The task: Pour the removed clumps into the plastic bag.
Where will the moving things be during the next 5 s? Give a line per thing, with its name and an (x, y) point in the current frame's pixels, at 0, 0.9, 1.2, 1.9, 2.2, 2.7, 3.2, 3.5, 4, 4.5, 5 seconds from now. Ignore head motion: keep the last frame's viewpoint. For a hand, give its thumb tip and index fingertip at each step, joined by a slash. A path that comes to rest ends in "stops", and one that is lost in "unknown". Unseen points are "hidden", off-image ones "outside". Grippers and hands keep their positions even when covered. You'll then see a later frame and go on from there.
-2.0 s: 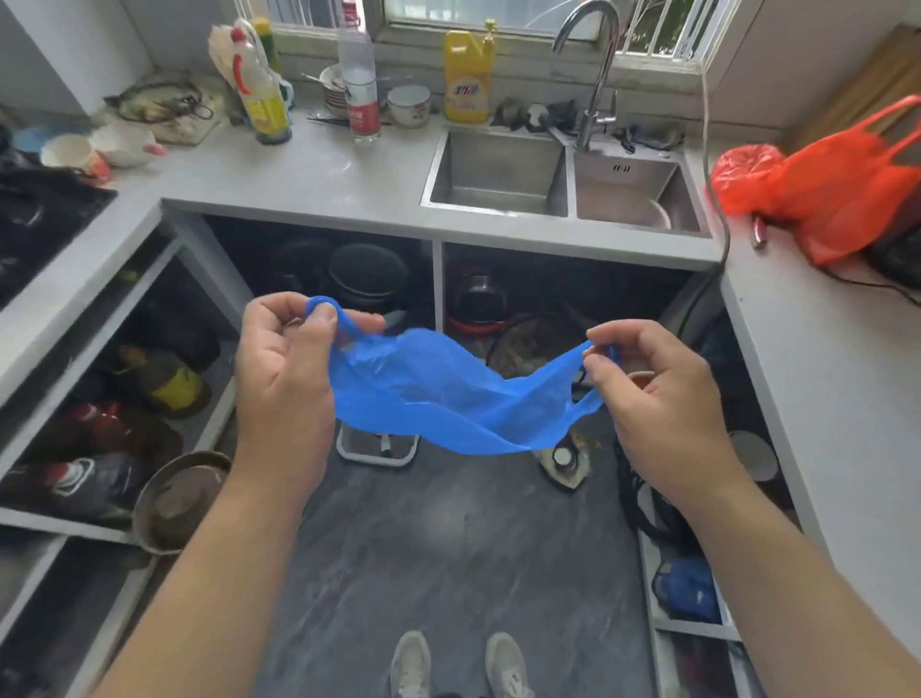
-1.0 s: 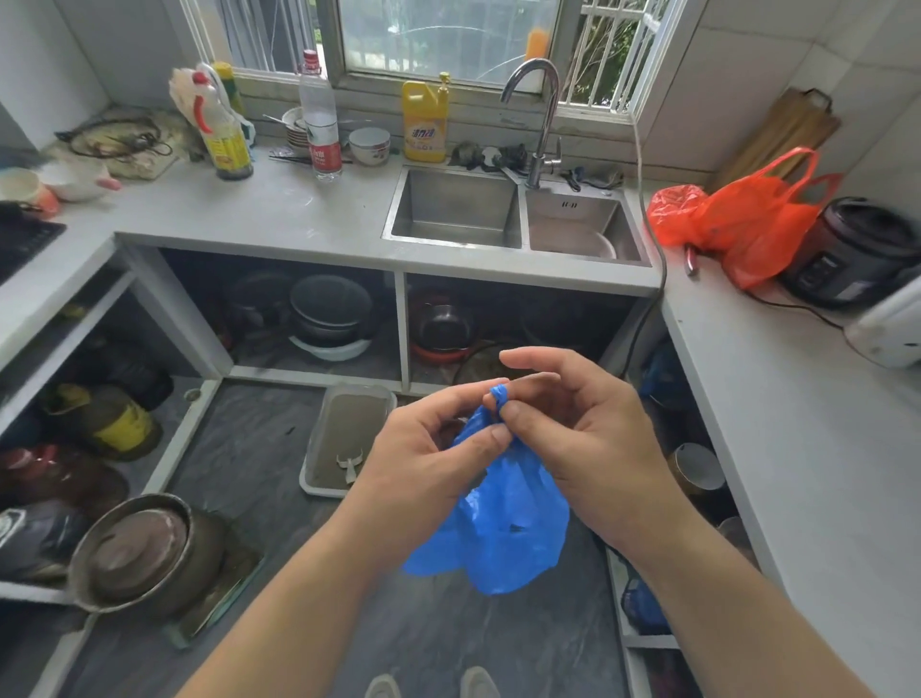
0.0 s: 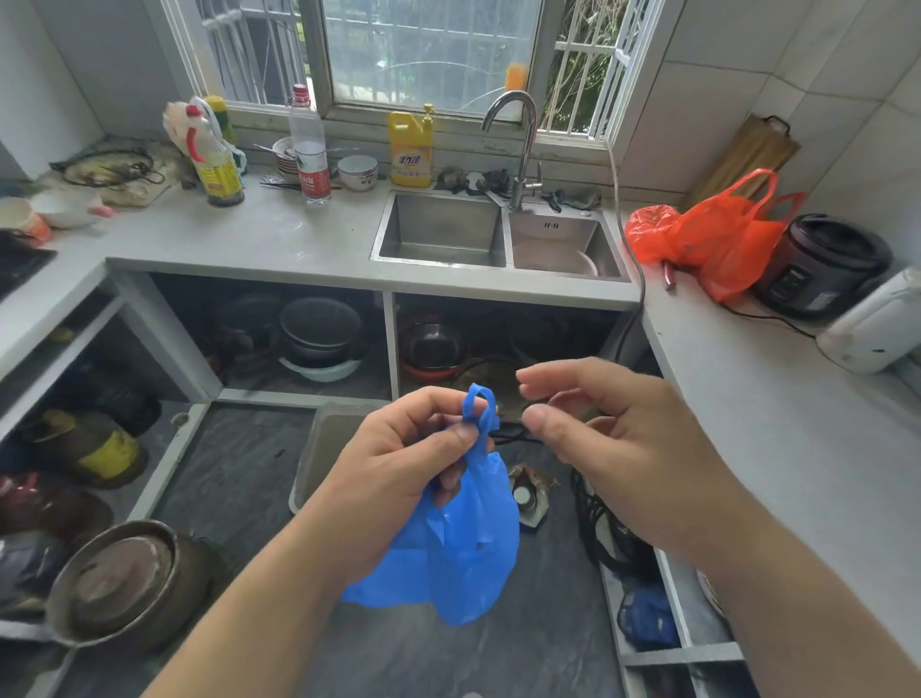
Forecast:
blue plastic bag: (458, 540) (493, 574) (530, 608) (576, 568) (572, 559) (504, 538) (476, 533) (451, 520) (428, 539) (397, 583) (83, 680)
left hand: (472, 433)/(490, 423) (511, 463)/(522, 444) (563, 515)/(553, 469) (572, 471)/(562, 459) (568, 487)/(555, 470) (452, 496)/(472, 491) (378, 538)/(407, 521) (353, 554)/(378, 535) (381, 520)/(392, 509) (329, 575)/(364, 517) (68, 627)/(63, 588)
right hand: (533, 413)/(521, 384) (527, 527)/(527, 525) (548, 511)/(574, 487) (572, 468)/(540, 453) (567, 477)/(550, 454) (549, 479)/(547, 464) (546, 489)/(542, 476) (541, 490)/(538, 478) (492, 487)/(487, 480) (375, 512)/(368, 498) (107, 598)/(80, 569)

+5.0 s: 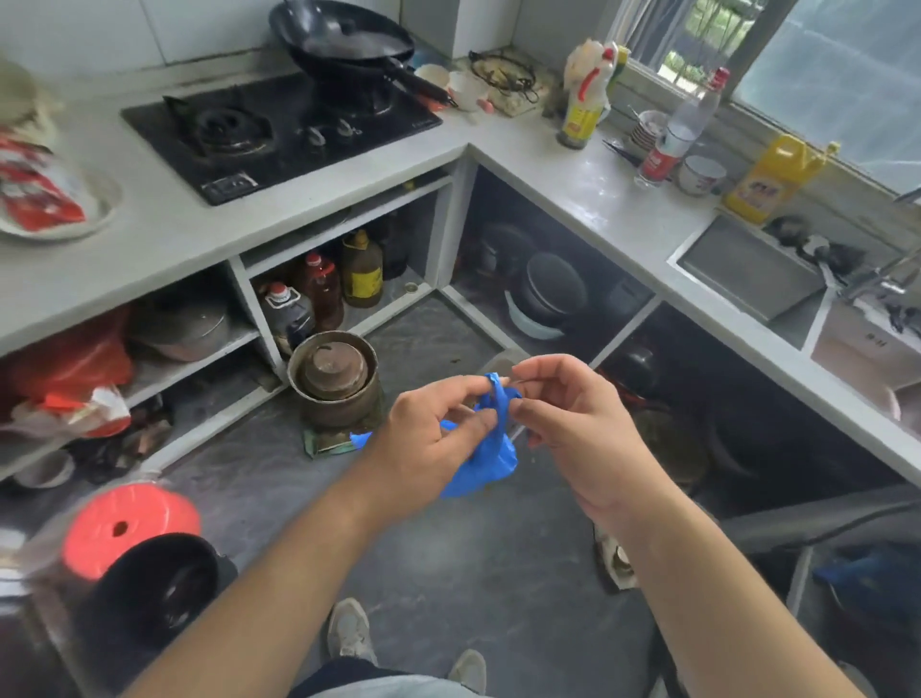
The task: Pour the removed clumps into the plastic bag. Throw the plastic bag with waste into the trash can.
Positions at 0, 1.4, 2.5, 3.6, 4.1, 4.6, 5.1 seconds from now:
blue plastic bag: (482, 453) (236, 468) (187, 562) (87, 598) (84, 623) (143, 612) (168, 604)
left hand: (488, 413)/(511, 389) (199, 472)/(203, 452) (173, 631)/(161, 592) (50, 655)/(46, 652) (77, 629)/(76, 634) (129, 627)/(128, 634) (135, 638)/(136, 640)
right hand: (514, 412)/(512, 382) (172, 342)/(146, 328) (183, 420)/(171, 434) (44, 586)/(59, 594) (62, 572)/(68, 581) (142, 579)/(139, 592) (172, 601)/(173, 604)

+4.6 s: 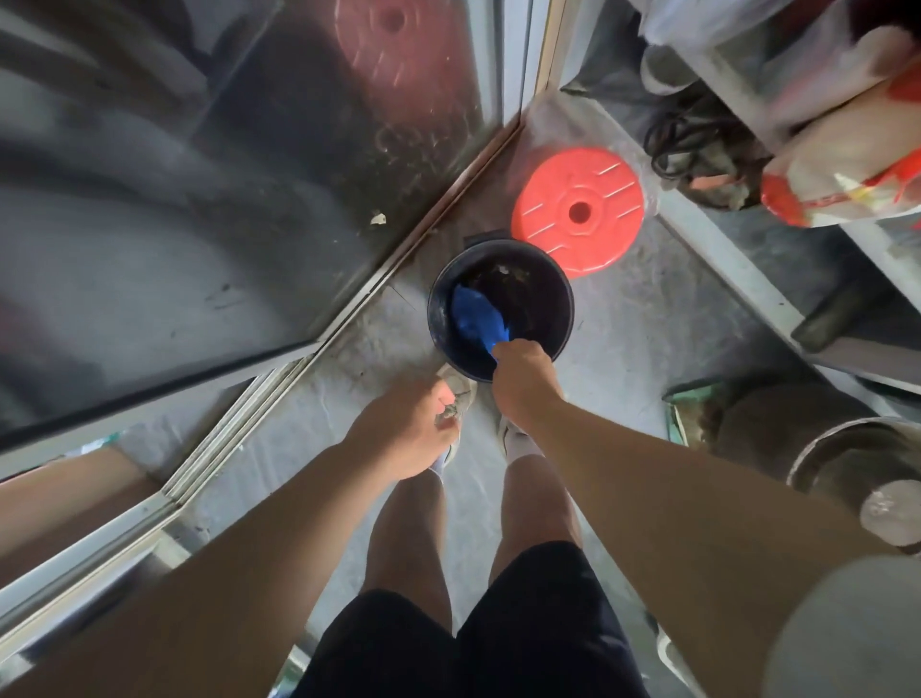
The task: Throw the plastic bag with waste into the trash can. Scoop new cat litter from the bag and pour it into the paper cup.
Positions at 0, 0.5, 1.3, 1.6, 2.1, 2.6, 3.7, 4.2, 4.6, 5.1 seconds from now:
left hand: (454, 417)/(447, 401) (442, 418)/(441, 403) (361, 585)/(375, 528) outside unknown
right hand: (514, 367)/(499, 353) (487, 400)/(484, 390) (501, 608)/(502, 575) outside unknown

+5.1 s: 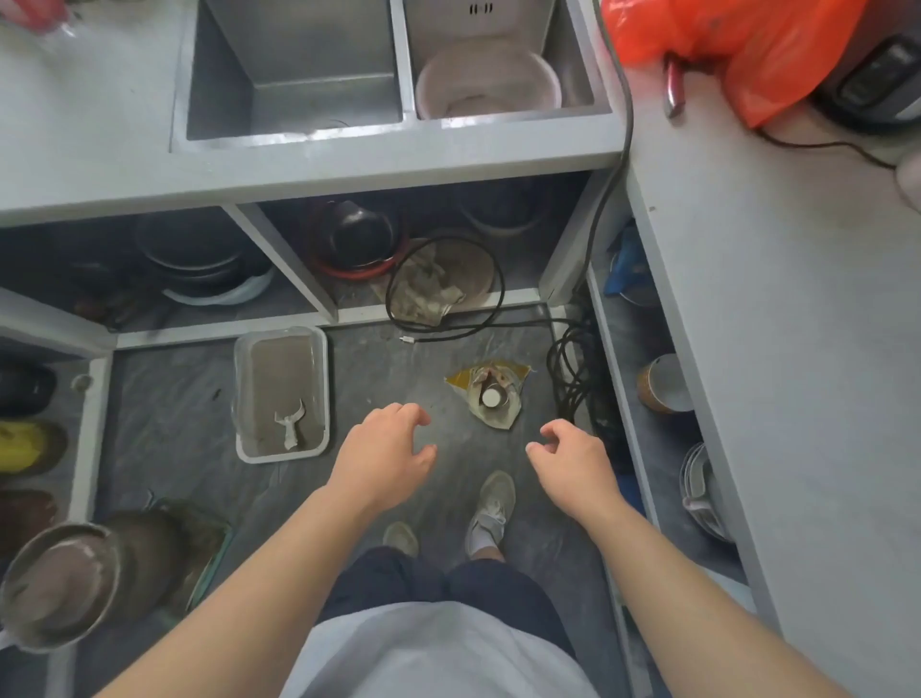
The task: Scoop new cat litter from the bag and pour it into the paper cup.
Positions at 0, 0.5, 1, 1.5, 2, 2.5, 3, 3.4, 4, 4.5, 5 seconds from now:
white paper cup: (491, 396) (491, 396) (491, 396) (490, 386) (489, 389) (485, 381) (482, 388) (490, 387) (494, 410) (477, 410) (373, 436)
left hand: (434, 441)/(426, 416) (451, 391)/(447, 381) (470, 395)/(465, 389) (477, 394)/(464, 391) (478, 387)/(468, 388) (477, 383)/(467, 387) (475, 382)/(464, 385) (476, 382)/(465, 385) (480, 426)/(474, 405) (486, 427)/(476, 398) (384, 452)/(367, 427)
right hand: (534, 441)/(541, 426) (510, 394)/(516, 395) (496, 401)/(497, 409) (487, 385)/(492, 393) (488, 398)/(493, 380) (480, 388)/(482, 382) (483, 388)/(487, 379) (491, 399)/(494, 397) (500, 427)/(500, 421) (491, 429)/(493, 406) (381, 465)/(378, 423)

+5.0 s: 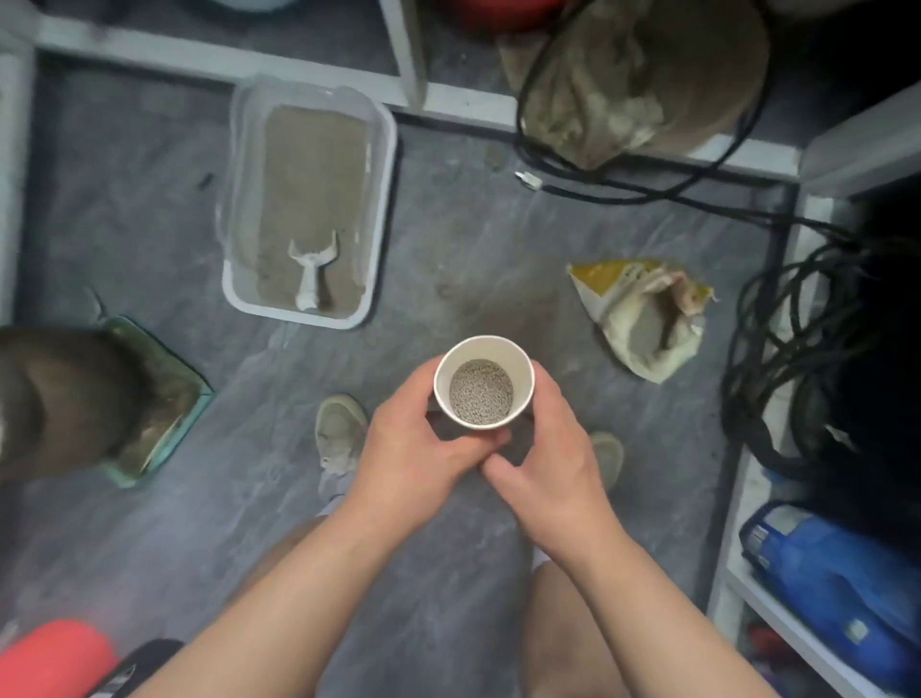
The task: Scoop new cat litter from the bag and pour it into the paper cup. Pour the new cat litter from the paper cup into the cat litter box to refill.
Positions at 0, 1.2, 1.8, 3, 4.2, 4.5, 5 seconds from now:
white paper cup: (484, 383) (303, 227) (285, 265) (284, 253) (267, 285) (294, 288) (292, 287)
white slotted litter scoop: (312, 265) (312, 265) (298, 257) (231, 214) (232, 229) stops
left hand: (507, 434)/(479, 360) (283, 273)/(269, 276) (298, 284)/(297, 292) (213, 244)/(213, 235) (185, 303)/(168, 282) (221, 328)/(212, 302) (239, 325)/(234, 301)
right hand: (489, 454)/(503, 357) (292, 264)/(321, 218) (280, 295)/(294, 259) (278, 285)/(294, 244) (260, 314)/(289, 286) (287, 313)/(313, 294) (287, 310)/(315, 291)

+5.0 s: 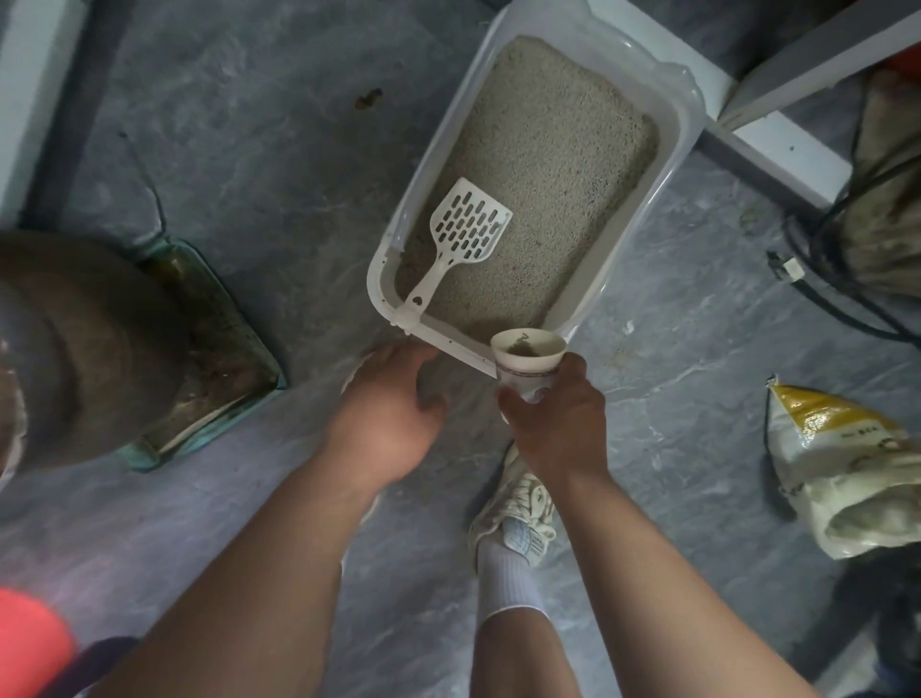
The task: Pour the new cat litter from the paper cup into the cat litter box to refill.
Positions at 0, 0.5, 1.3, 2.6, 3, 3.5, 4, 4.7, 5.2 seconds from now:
white paper cup: (527, 360) (531, 355) (540, 329) (458, 301) (446, 290) (525, 275) (586, 268) (595, 267) (605, 267)
white slotted litter scoop: (460, 239) (463, 238) (465, 182) (476, 191) (476, 185) (469, 178) (469, 180) (474, 183) (478, 187)
left hand: (440, 395)/(432, 346) (434, 320)/(412, 293) (394, 237)/(418, 185) (395, 222)/(418, 171) (398, 224)/(420, 169) (399, 225)/(416, 165) (406, 228)/(422, 164) (407, 228)/(427, 166) (408, 230)/(430, 171)
right hand: (502, 386)/(545, 369) (506, 372)/(548, 358) (516, 348)/(558, 334) (449, 328)/(488, 296) (434, 320)/(474, 288) (505, 296)/(547, 286) (557, 284)/(608, 278) (567, 282)/(619, 274) (575, 281)/(628, 275)

